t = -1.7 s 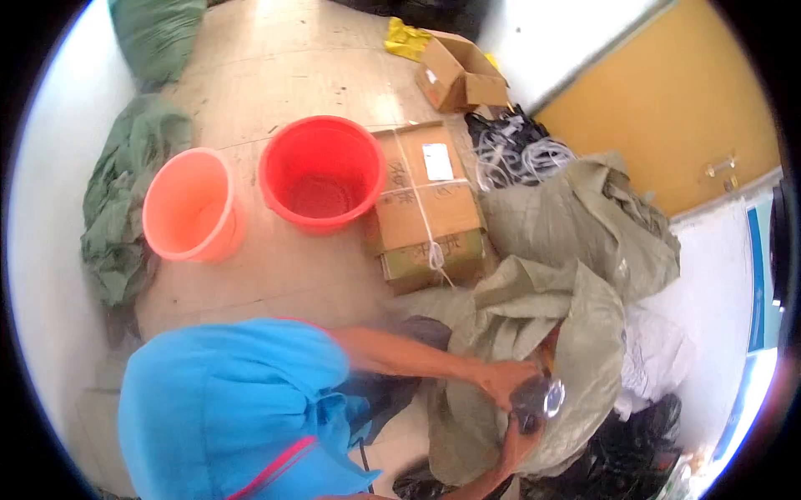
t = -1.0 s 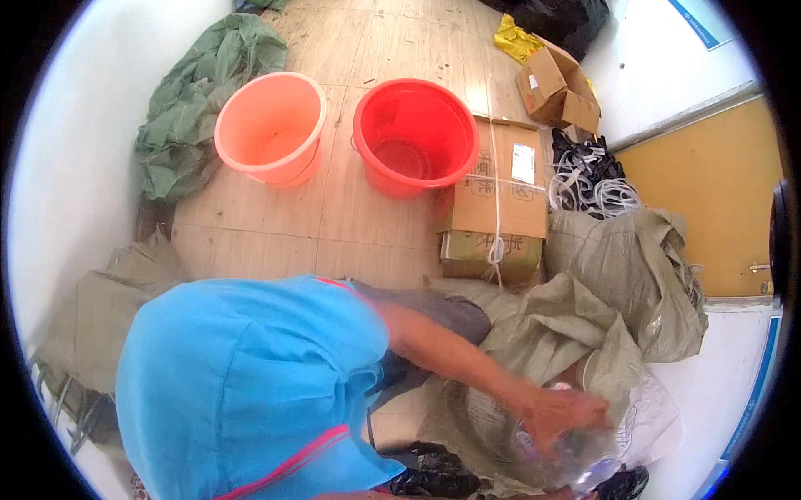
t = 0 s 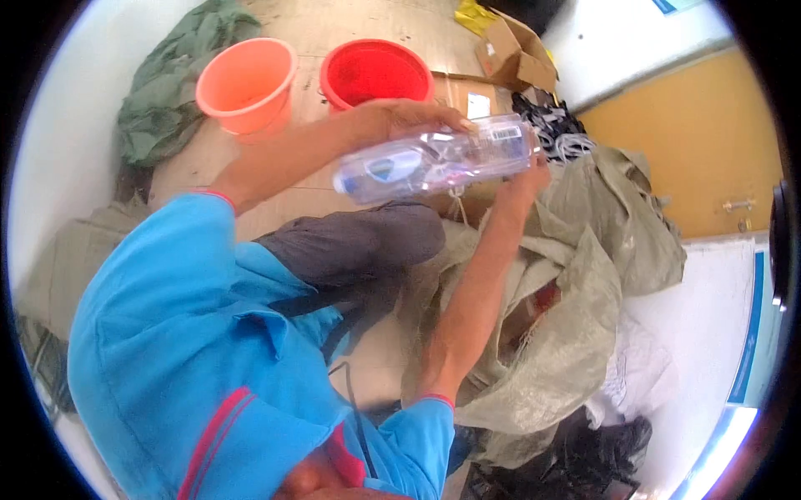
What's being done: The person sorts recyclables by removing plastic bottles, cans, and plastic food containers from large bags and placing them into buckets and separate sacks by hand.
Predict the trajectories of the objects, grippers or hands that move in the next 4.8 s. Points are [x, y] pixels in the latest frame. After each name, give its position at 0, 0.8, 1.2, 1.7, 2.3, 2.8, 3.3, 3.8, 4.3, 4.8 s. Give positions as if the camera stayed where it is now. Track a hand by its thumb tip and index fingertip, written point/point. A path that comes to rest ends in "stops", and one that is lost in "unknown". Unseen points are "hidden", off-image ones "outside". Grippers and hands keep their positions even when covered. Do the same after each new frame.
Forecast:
large olive woven sack: [532, 337] [532, 337] [532, 337] [532, 337] [532, 337] [532, 337] [532, 337] [532, 337] [515, 313] [496, 325]
green woven sack: [173, 85] [173, 85] [173, 85] [173, 85] [175, 98] [163, 117] [164, 102] [199, 92] stops
clear water bottle with white cap: [432, 160] [183, 81] [153, 74] [184, 40] [189, 102] [189, 102] [189, 102] hidden hidden hidden
clear water bottle with pink label: [469, 169] [198, 72] [165, 75] [165, 78] [166, 81] [166, 81] hidden hidden hidden hidden
left hand: [468, 131]/[474, 136] [183, 50]/[208, 49] [141, 62]/[159, 62] [160, 45]/[161, 60] [174, 168]/[175, 167] [173, 209]/[174, 216] [151, 136]/[145, 129] [136, 108]/[130, 107] [396, 165]/[412, 161] [443, 285]/[453, 287]
right hand: [529, 128]/[526, 131] [433, 145]/[426, 143] [418, 220]/[414, 222] [423, 242]/[418, 246] [417, 262]/[409, 267] [416, 263]/[410, 266] [417, 269]/[410, 272] [432, 262]/[425, 268] [453, 310]/[455, 313] [493, 363]/[487, 370]

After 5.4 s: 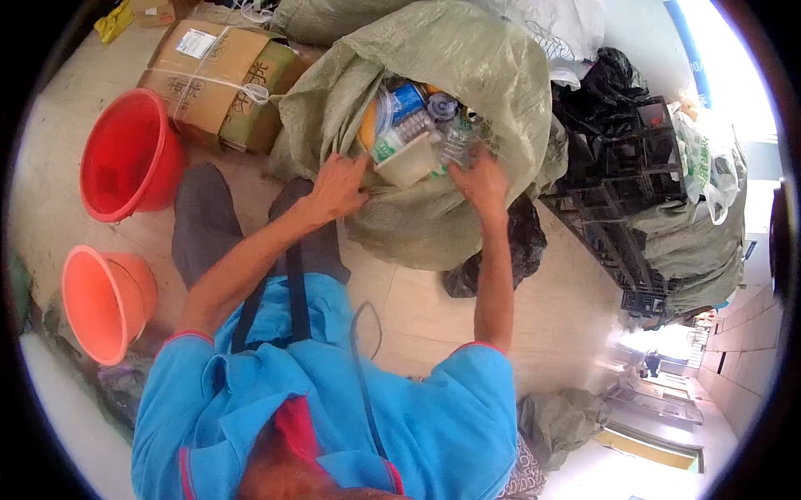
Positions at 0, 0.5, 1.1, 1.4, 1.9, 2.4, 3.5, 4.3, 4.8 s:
large olive woven sack: [423, 131] [414, 121] [422, 109] [442, 134] [421, 141] [411, 110] stops
translucent rectangular food container: [411, 160] [394, 148] [286, 108] [267, 118] [357, 135] [477, 209] [447, 277] [422, 272] [430, 277]
small black plastic bag: [507, 250] [507, 250] [507, 250] [507, 250] [507, 250] [496, 242] [451, 282] [445, 291] [422, 286]
left hand: [361, 193]/[366, 166] [384, 177]/[365, 139] [270, 148]/[242, 113] [257, 154]/[228, 123] [329, 173]/[301, 129] [439, 239]/[451, 195] [421, 287]/[438, 265] [380, 295]/[397, 272] [377, 301]/[372, 292]
right hand: [449, 162]/[474, 153] [424, 158]/[446, 140] [410, 160]/[430, 142] [421, 138]/[455, 132] [504, 213]/[506, 210] [422, 268]/[423, 269] [386, 298]/[388, 295] [413, 297]/[422, 297] [407, 297]/[436, 286]

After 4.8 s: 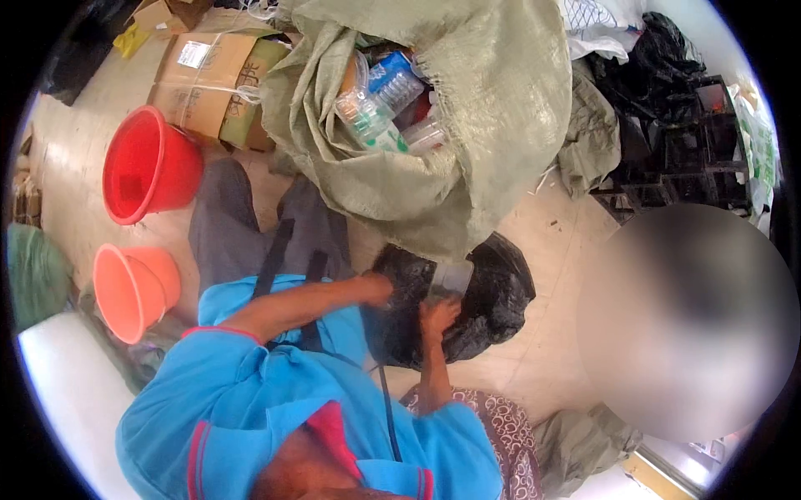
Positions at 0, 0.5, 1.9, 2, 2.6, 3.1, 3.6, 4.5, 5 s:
large olive woven sack: [419, 112] [419, 112] [419, 112] [419, 112] [419, 112] [419, 112] [425, 98] [421, 98] [413, 94]
pair of clear bottles with green labels: [373, 125] [382, 121] [184, 118] [136, 165] [139, 371] [153, 362] stops
clear water bottle with pink label: hidden hidden hidden hidden hidden hidden hidden [443, 102] [371, 60]
left hand: [381, 307]/[379, 296] [365, 115]/[367, 95] [141, 213]/[147, 181] [112, 242]/[111, 222] [131, 366]/[137, 368] [108, 351]/[104, 353] [270, 158]/[277, 142] [357, 126]/[350, 100] [342, 109]/[324, 66]
right hand: [422, 302]/[455, 293] [441, 129]/[438, 125] [213, 172]/[228, 140] [146, 208]/[159, 178] [182, 196]/[198, 184] [395, 86]/[406, 80] [457, 67]/[481, 41] [443, 124]/[464, 88] [378, 36]/[386, 32]

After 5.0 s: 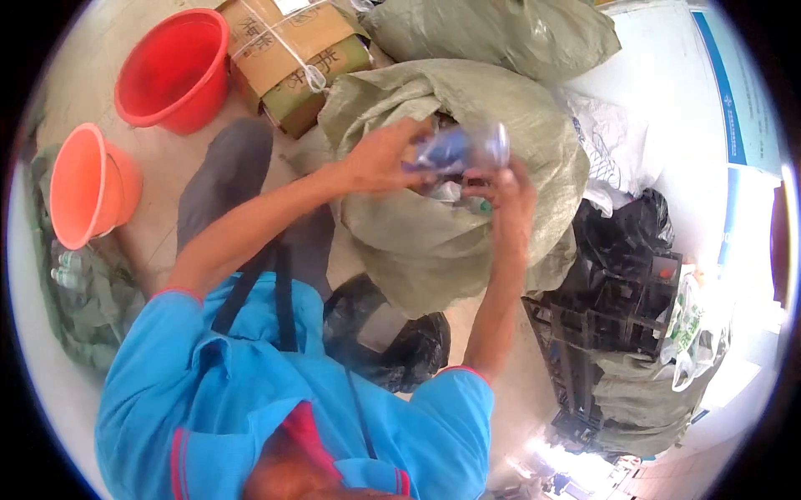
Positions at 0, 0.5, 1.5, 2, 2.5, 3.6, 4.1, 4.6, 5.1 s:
clear water bottle with pink label: [457, 150] [92, 86] [73, 289] stops
small white AD drink bottle: hidden hidden [460, 185] [490, 186] [106, 162] [85, 309] stops
orange rectangular plastic lid: [411, 149] [411, 149] [411, 149] [411, 149] hidden [436, 164] [436, 161] [425, 180] [432, 172]
clear round plastic lid: hidden hidden hidden hidden hidden [458, 176] [422, 187] [435, 350] [400, 363]
left hand: [424, 181]/[430, 136] [93, 104]/[103, 84] [43, 264]/[37, 270] [224, 149]/[233, 142] [102, 179]/[107, 170] [51, 268]/[49, 281] [223, 156]/[226, 138] [394, 148]/[396, 138] [414, 159]/[400, 145]
right hand: [501, 169]/[493, 152] [444, 200]/[452, 191] [469, 193]/[479, 190] [479, 208]/[506, 211] [298, 150]/[313, 129] [442, 184]/[449, 181] [422, 206]/[434, 196] [453, 364]/[454, 358] [392, 368]/[392, 374]

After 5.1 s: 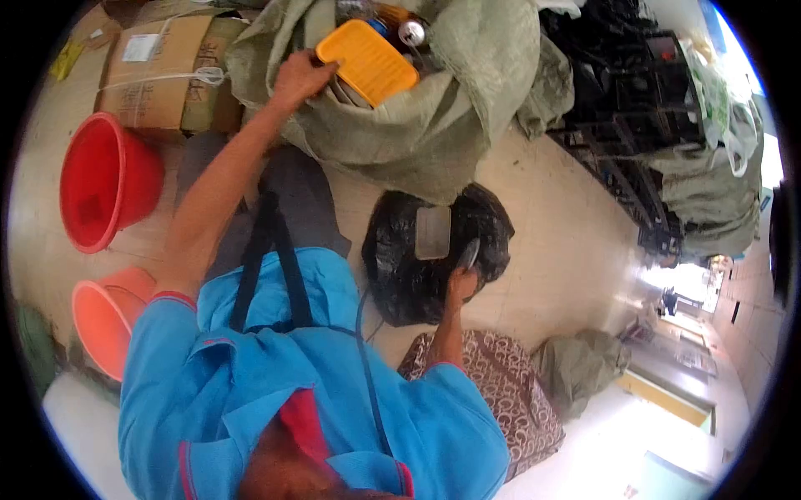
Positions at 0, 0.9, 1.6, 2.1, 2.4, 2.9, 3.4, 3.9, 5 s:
orange rectangular plastic lid: [367, 61] [347, 86] [181, 166] [160, 185] [103, 211] [119, 186] stops
clear round plastic lid: [468, 256] hidden [449, 248] stops
clear Ganten bottle with pink label: hidden hidden hidden hidden hidden [364, 69] [355, 54] [336, 78] [215, 158]
clear bottle with white and red label: hidden hidden hidden hidden hidden [394, 92] [394, 92] [394, 92] [434, 46]
left hand: [340, 63]/[321, 62] [242, 114]/[246, 105] [156, 184]/[169, 172] [161, 217]/[158, 203] [82, 243]/[93, 239] [80, 217]/[80, 219] [307, 79]/[310, 64] [355, 84]/[334, 73] [220, 155]/[241, 142]
right hand: [462, 266]/[466, 272] [364, 130]/[372, 118] [221, 213]/[216, 216] [208, 216]/[205, 221] [331, 169]/[323, 169] [396, 45]/[401, 46] [347, 84]/[366, 76] [343, 133]/[367, 96] [462, 81]/[485, 49]

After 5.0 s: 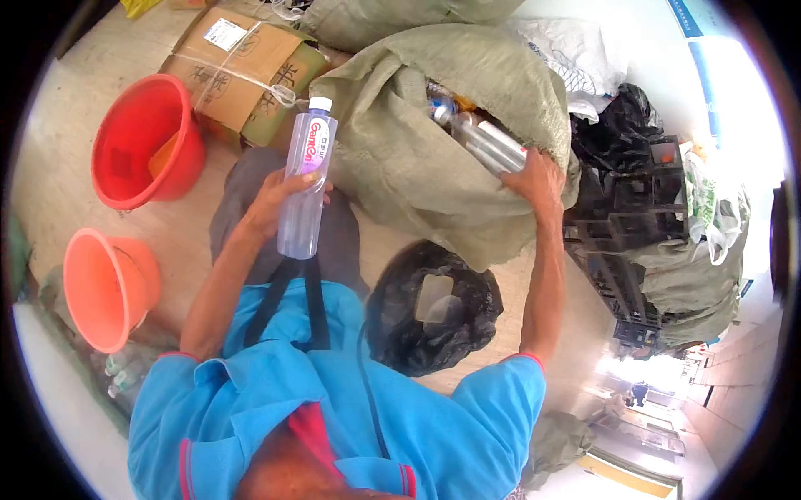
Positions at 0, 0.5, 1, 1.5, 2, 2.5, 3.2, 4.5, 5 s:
large olive woven sack: [438, 144] [438, 144] [438, 144] [438, 144] [438, 144] [438, 144] [438, 144] [444, 152] [443, 159]
clear Ganten bottle with pink label: [307, 177] [272, 166] [128, 320] [127, 410] [117, 411] [117, 411] hidden hidden hidden
clear bottle with white and red label: [491, 144] [348, 151] [143, 290] [140, 346] [136, 355] [144, 390] [126, 349] hidden hidden
left hand: [309, 176]/[322, 172] [282, 179]/[314, 152] [127, 330]/[139, 285] [122, 407]/[131, 411] [133, 392]/[143, 393] [138, 394]/[147, 387] [132, 348]/[122, 351] [387, 171]/[389, 158] [344, 228]/[352, 209]
right hand: [502, 175]/[524, 152] [375, 200]/[387, 189] [185, 296]/[193, 278] [166, 345]/[179, 323] [155, 355]/[170, 338] [155, 370]/[152, 349] [207, 220]/[213, 216] [413, 222]/[415, 219] [527, 127]/[539, 123]

